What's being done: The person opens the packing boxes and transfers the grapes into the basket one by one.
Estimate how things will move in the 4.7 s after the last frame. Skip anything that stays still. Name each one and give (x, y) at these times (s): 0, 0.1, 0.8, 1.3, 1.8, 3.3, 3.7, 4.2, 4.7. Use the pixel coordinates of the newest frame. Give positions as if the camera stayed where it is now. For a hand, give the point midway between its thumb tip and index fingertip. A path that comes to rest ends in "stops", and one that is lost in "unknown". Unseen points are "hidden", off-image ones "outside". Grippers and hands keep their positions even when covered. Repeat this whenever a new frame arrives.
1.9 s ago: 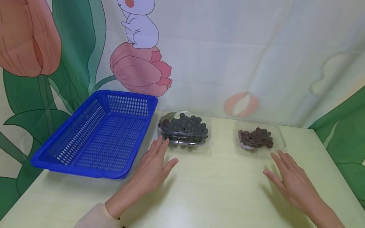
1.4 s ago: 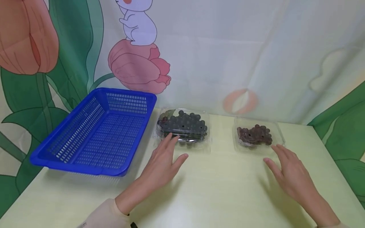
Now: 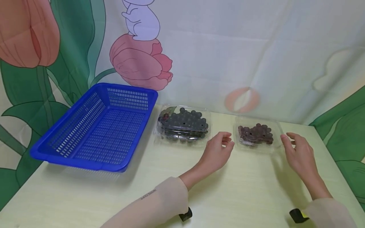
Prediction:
clear plastic box of red grapes: (258, 134) (258, 134) (258, 134) (258, 134) (259, 134) (255, 144) (253, 148) (251, 152) (248, 156)
left hand: (223, 135) (224, 135) (227, 131) (228, 130) (230, 132) (224, 141) (222, 145) (219, 149) (216, 153)
right hand: (270, 131) (270, 131) (271, 134) (272, 136) (271, 139) (264, 156) (263, 159) (262, 163) (260, 168)

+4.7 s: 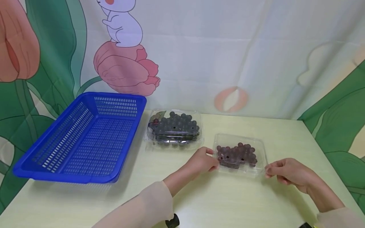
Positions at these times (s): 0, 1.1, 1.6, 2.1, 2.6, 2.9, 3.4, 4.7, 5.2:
clear plastic box of red grapes: (240, 155) (231, 165) (229, 169) (230, 174) (230, 180) stops
left hand: (208, 154) (201, 164) (199, 168) (198, 172) (199, 178) stops
right hand: (252, 166) (247, 175) (245, 181) (246, 186) (249, 190) (250, 191) (250, 191) (242, 179) (227, 183)

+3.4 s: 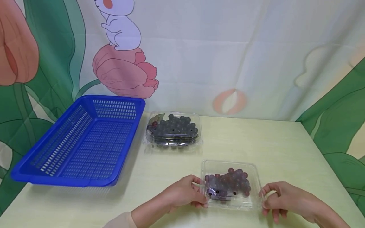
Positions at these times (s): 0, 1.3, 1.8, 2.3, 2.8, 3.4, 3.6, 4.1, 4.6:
right hand: (249, 193) (241, 181) (227, 185) (213, 188) (202, 190) (200, 190) (199, 190) (196, 191) (202, 190)

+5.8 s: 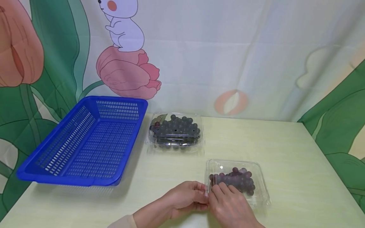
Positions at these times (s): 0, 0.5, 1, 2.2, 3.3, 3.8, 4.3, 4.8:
right hand: (206, 187) (206, 188) (206, 185) (210, 186) (231, 188) (236, 188) (239, 187) (244, 187)

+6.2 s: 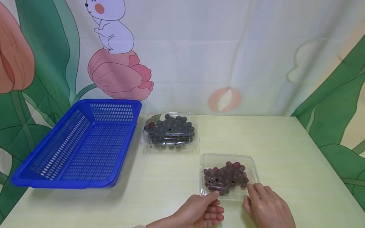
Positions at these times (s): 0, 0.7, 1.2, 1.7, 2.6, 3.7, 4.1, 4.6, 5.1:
right hand: (236, 185) (236, 184) (236, 183) (236, 184) (237, 181) (244, 161) (248, 154) (252, 148) (253, 144)

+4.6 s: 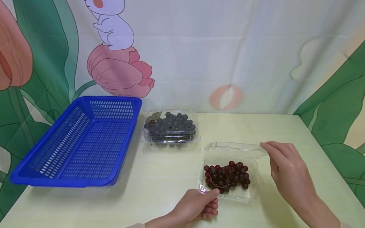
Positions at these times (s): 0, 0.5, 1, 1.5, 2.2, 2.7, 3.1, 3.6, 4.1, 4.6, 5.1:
left hand: (211, 189) (209, 187) (206, 183) (203, 184) stops
right hand: (254, 147) (255, 142) (255, 140) (255, 135) (252, 127) (251, 125) (250, 123) (247, 122) (244, 123) (240, 129) (238, 133)

